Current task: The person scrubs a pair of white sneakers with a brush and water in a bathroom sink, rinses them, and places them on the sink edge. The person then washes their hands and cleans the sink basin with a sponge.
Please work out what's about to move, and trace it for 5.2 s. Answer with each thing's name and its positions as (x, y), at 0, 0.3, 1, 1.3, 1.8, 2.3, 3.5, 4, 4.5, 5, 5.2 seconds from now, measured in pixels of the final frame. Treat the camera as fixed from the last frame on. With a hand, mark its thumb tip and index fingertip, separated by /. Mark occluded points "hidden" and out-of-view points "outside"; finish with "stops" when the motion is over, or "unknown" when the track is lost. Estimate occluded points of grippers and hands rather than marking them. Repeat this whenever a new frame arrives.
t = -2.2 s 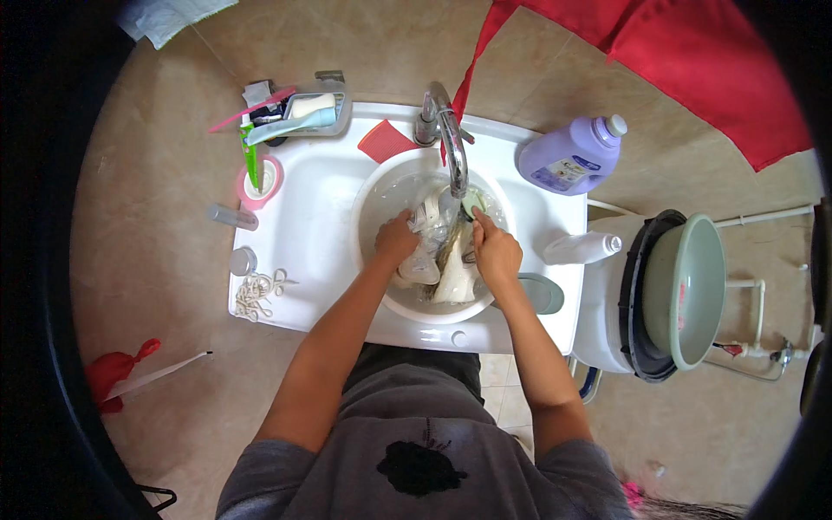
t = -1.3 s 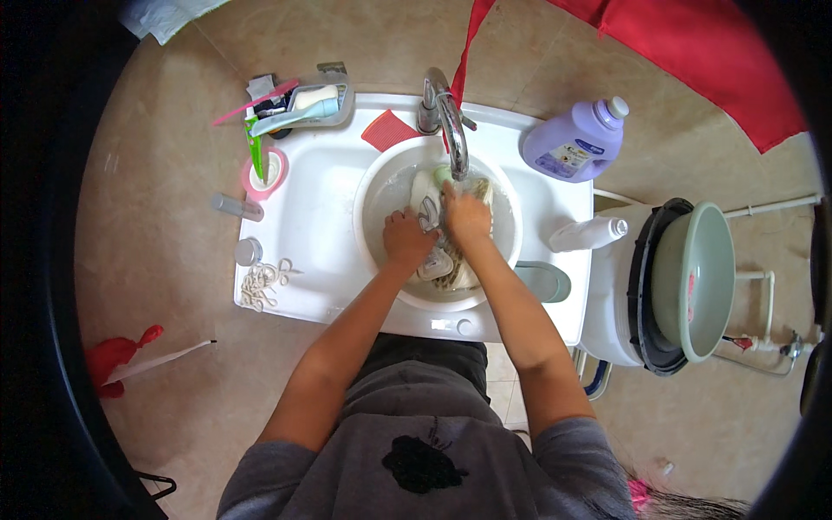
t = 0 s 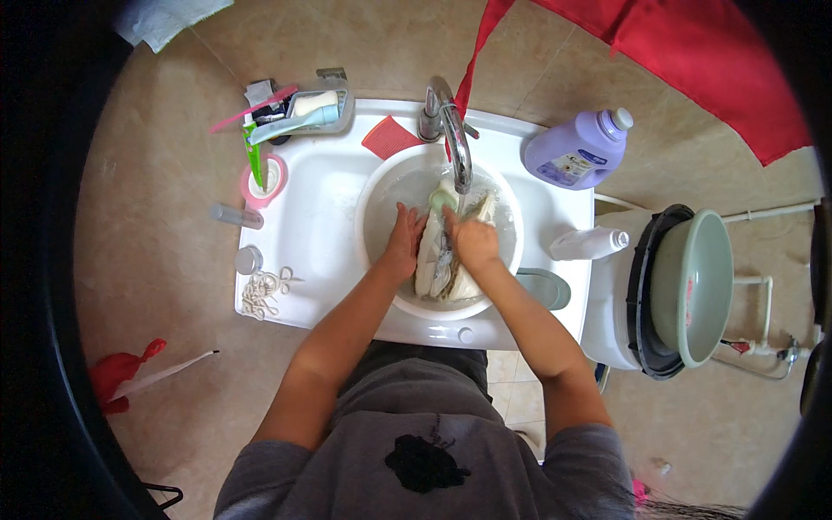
pale green scrub brush: (445, 207) (428, 256) (437, 213) (444, 207) (463, 221) (459, 205) (492, 203) (493, 203) (507, 201) (459, 215) (440, 226)
white sneaker: (434, 243) (439, 233) (435, 248) (433, 250) (435, 249) (432, 248) (474, 231) (466, 226) (479, 232) (435, 235) (415, 233)
left hand: (398, 201)/(416, 210) (389, 203)/(410, 211) (402, 204)/(430, 214) (413, 209)/(442, 217) (459, 202)/(450, 194) (454, 223)/(443, 199) (466, 248)/(468, 203) (463, 240)/(462, 190) (468, 250)/(472, 204) (429, 257)/(414, 202) (419, 260)/(402, 201)
right hand: (455, 227)/(445, 206) (441, 276)/(430, 253) (447, 236)/(438, 212) (446, 228)/(445, 216) (466, 240)/(467, 234) (469, 230)/(464, 209) (499, 212)/(490, 212) (501, 231)/(497, 212) (514, 216)/(507, 202) (472, 230)/(464, 220) (458, 251)/(450, 236)

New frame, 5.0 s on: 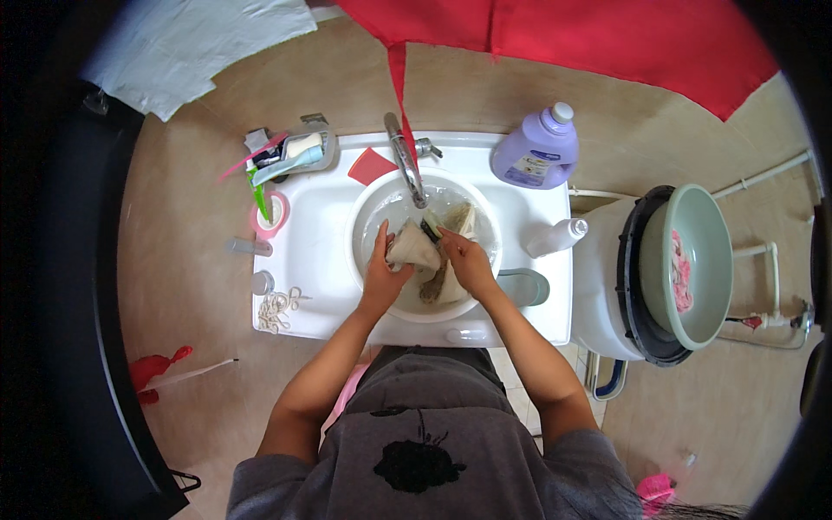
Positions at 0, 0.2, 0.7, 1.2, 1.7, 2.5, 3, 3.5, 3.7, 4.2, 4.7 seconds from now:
pale green scrub brush: (433, 227) (414, 238) (408, 239) (423, 230) (412, 207) (418, 249) (416, 253) (412, 247) (425, 217) (420, 215) (457, 210)
white sneaker: (413, 247) (397, 247) (383, 249) (405, 244) (418, 258) (428, 279) (430, 286) (421, 241) (422, 252) (420, 250) (449, 246)
left hand: (411, 267)/(392, 221) (402, 270)/(383, 221) (391, 270)/(369, 233) (411, 280)/(389, 240) (422, 274)/(407, 250) (423, 267)/(414, 258) (429, 262)/(428, 265) (404, 252)/(399, 250) (407, 255)/(397, 249) (406, 255)/(397, 231) (432, 255)/(427, 229)
right hand: (445, 239)/(439, 231) (431, 258)/(426, 247) (428, 259)/(421, 248) (431, 248)/(428, 236) (422, 224)/(417, 212) (426, 265)/(421, 254) (421, 252)/(423, 251) (423, 266)/(418, 252) (439, 237)/(434, 221) (435, 240)/(430, 221) (463, 231)/(463, 214)

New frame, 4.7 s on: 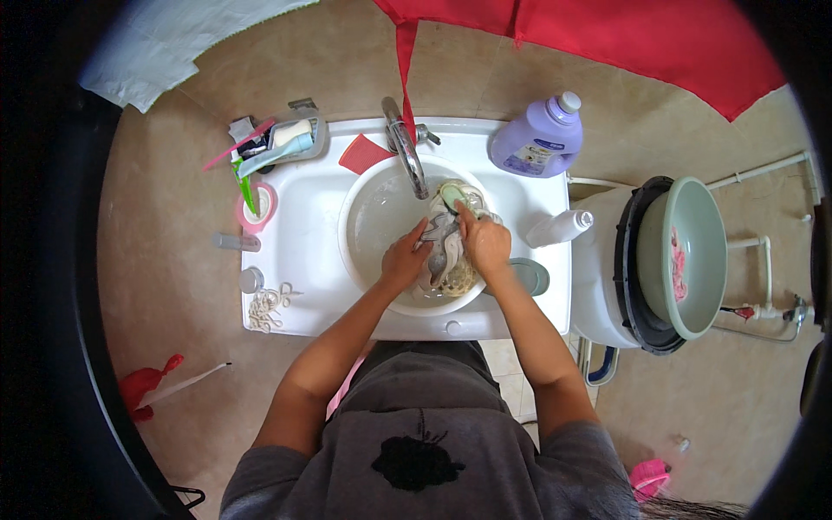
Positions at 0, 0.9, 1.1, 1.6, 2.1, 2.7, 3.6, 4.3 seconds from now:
pale green scrub brush: (455, 199) (478, 205) (473, 225) (449, 224) (461, 214) (453, 221) (462, 214) (447, 219)
white sneaker: (446, 237) (439, 230) (436, 231) (428, 235) stops
left hand: (429, 246)/(423, 219) (422, 239)/(421, 216) (419, 230)/(417, 213) (413, 229)/(414, 216) (421, 237)/(429, 217) (414, 234)/(415, 231) (413, 238)/(416, 234) (425, 241)/(425, 215)
right hand: (462, 221)/(460, 203) (477, 224)/(480, 210) (473, 241)/(475, 229) (449, 241)/(447, 229) (461, 233)/(461, 217) (450, 242)/(448, 222) (466, 232)/(463, 217) (457, 231)/(454, 219)

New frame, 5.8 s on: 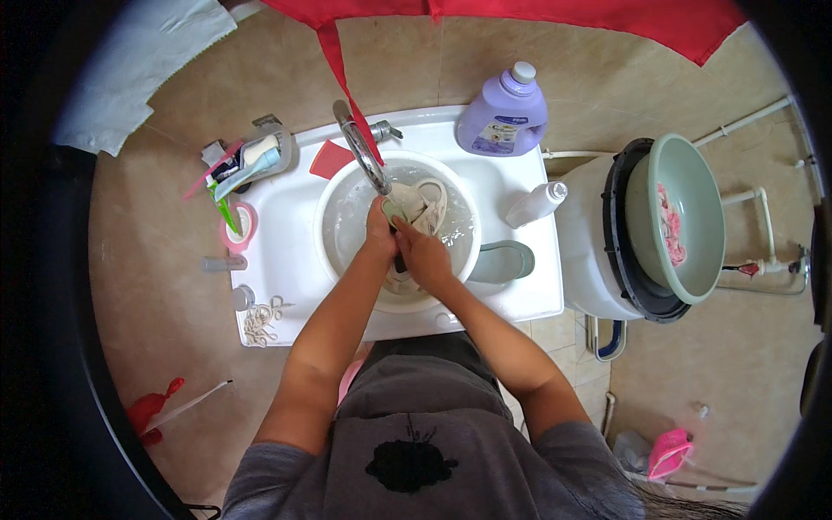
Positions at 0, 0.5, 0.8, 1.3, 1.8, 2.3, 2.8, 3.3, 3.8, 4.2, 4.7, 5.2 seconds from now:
pale green scrub brush: (395, 214) (402, 235) (426, 206) (421, 222) (411, 218) (416, 222) (461, 217) stops
white sneaker: (407, 214) (394, 240) (389, 226) (392, 244) (393, 249) (397, 242) (399, 221) (390, 225) (397, 227) (384, 272) (384, 273) (393, 268)
white sneaker: (429, 221) (429, 221) (429, 221) (429, 221) (429, 221) (429, 221) (429, 221) (429, 221) (429, 221) (424, 254) (415, 256) (423, 247)
grey and blue insoles: (502, 263) (502, 263) (502, 263) (502, 263) (502, 263) (502, 263) (502, 263) (491, 258) (473, 213) (384, 232) (396, 225) (396, 210)
left hand: (385, 195)/(407, 192) (372, 200)/(382, 193) (413, 226)/(390, 208) (420, 240)/(401, 221) (419, 246)/(406, 231) (418, 245)/(403, 229) (413, 235)/(387, 201) (434, 241)/(417, 209) (383, 208)/(394, 210) (371, 220)/(349, 205) (394, 242)/(381, 228) (387, 253)/(387, 226)
right hand: (401, 235)/(395, 224) (412, 257)/(409, 243) (434, 236)/(431, 212) (427, 249)/(426, 232) (417, 247)/(413, 224) (422, 250)/(418, 229) (462, 238)/(470, 211) (506, 264)/(510, 243) (470, 251)/(472, 228) (399, 231)/(402, 204) (400, 235)/(399, 210) (428, 213)/(428, 202)

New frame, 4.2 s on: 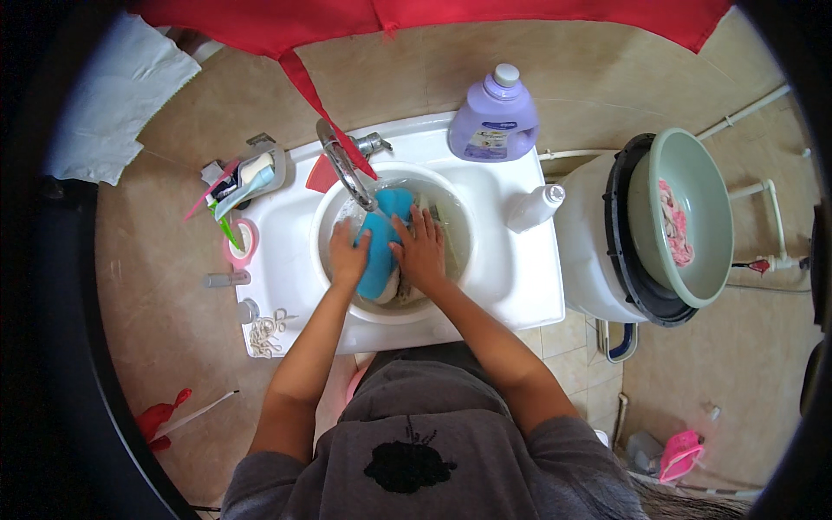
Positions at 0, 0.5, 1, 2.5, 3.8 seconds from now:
white sneaker: (383, 283) (384, 282) (390, 279) (379, 243) (379, 254)
grey and blue insoles: (382, 243) (394, 234) (391, 221) (409, 208) (402, 227)
left hand: (368, 232)/(346, 217) (394, 252)/(380, 238) (385, 264)/(384, 237) (404, 249)/(399, 216) (401, 251)/(396, 232)
right hand: (395, 243)/(396, 216) (398, 246)/(396, 221) (424, 223)/(424, 211) (398, 223)/(403, 195) (435, 337)/(424, 314)

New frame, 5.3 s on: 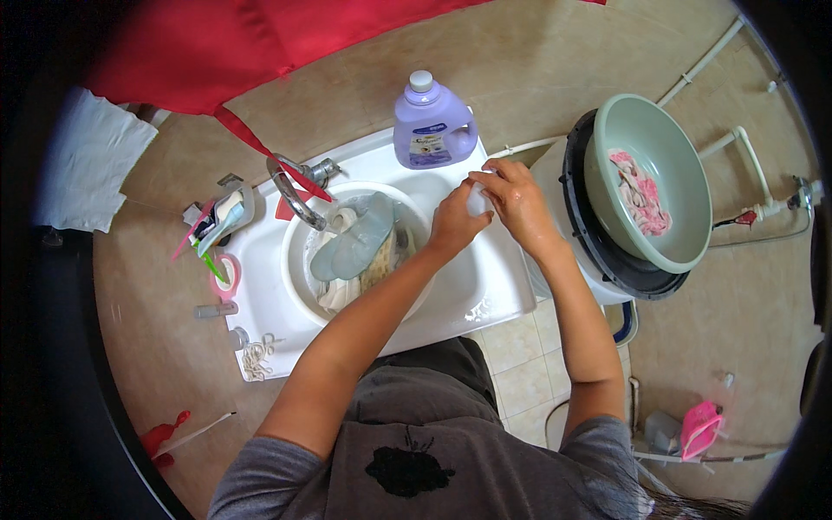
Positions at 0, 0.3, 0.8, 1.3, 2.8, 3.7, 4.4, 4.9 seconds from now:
pale green scrub brush: (413, 251) (413, 251) (413, 251) (413, 251) (413, 251) (345, 250) (374, 227) (399, 223)
grey and blue insoles: (355, 239) (355, 239) (355, 239) (355, 239) (369, 241) (365, 233) (374, 254) (375, 256)
small white bottle: (480, 198) (480, 198) (461, 207) (405, 194) (362, 143) stops
left hand: (493, 213)/(475, 181) (496, 215)/(479, 182) (466, 226)/(461, 192) (417, 212)/(396, 174) (353, 264)/(342, 247) (344, 263)/(345, 253) (362, 275)/(357, 268) (362, 287)/(361, 278)
right hand: (489, 193)/(476, 175) (487, 187)/(494, 177) (461, 205)/(478, 190) (410, 195)/(415, 168) (374, 161)/(389, 143) (373, 272)/(362, 247) (379, 243)/(377, 233) (401, 227)/(401, 220)

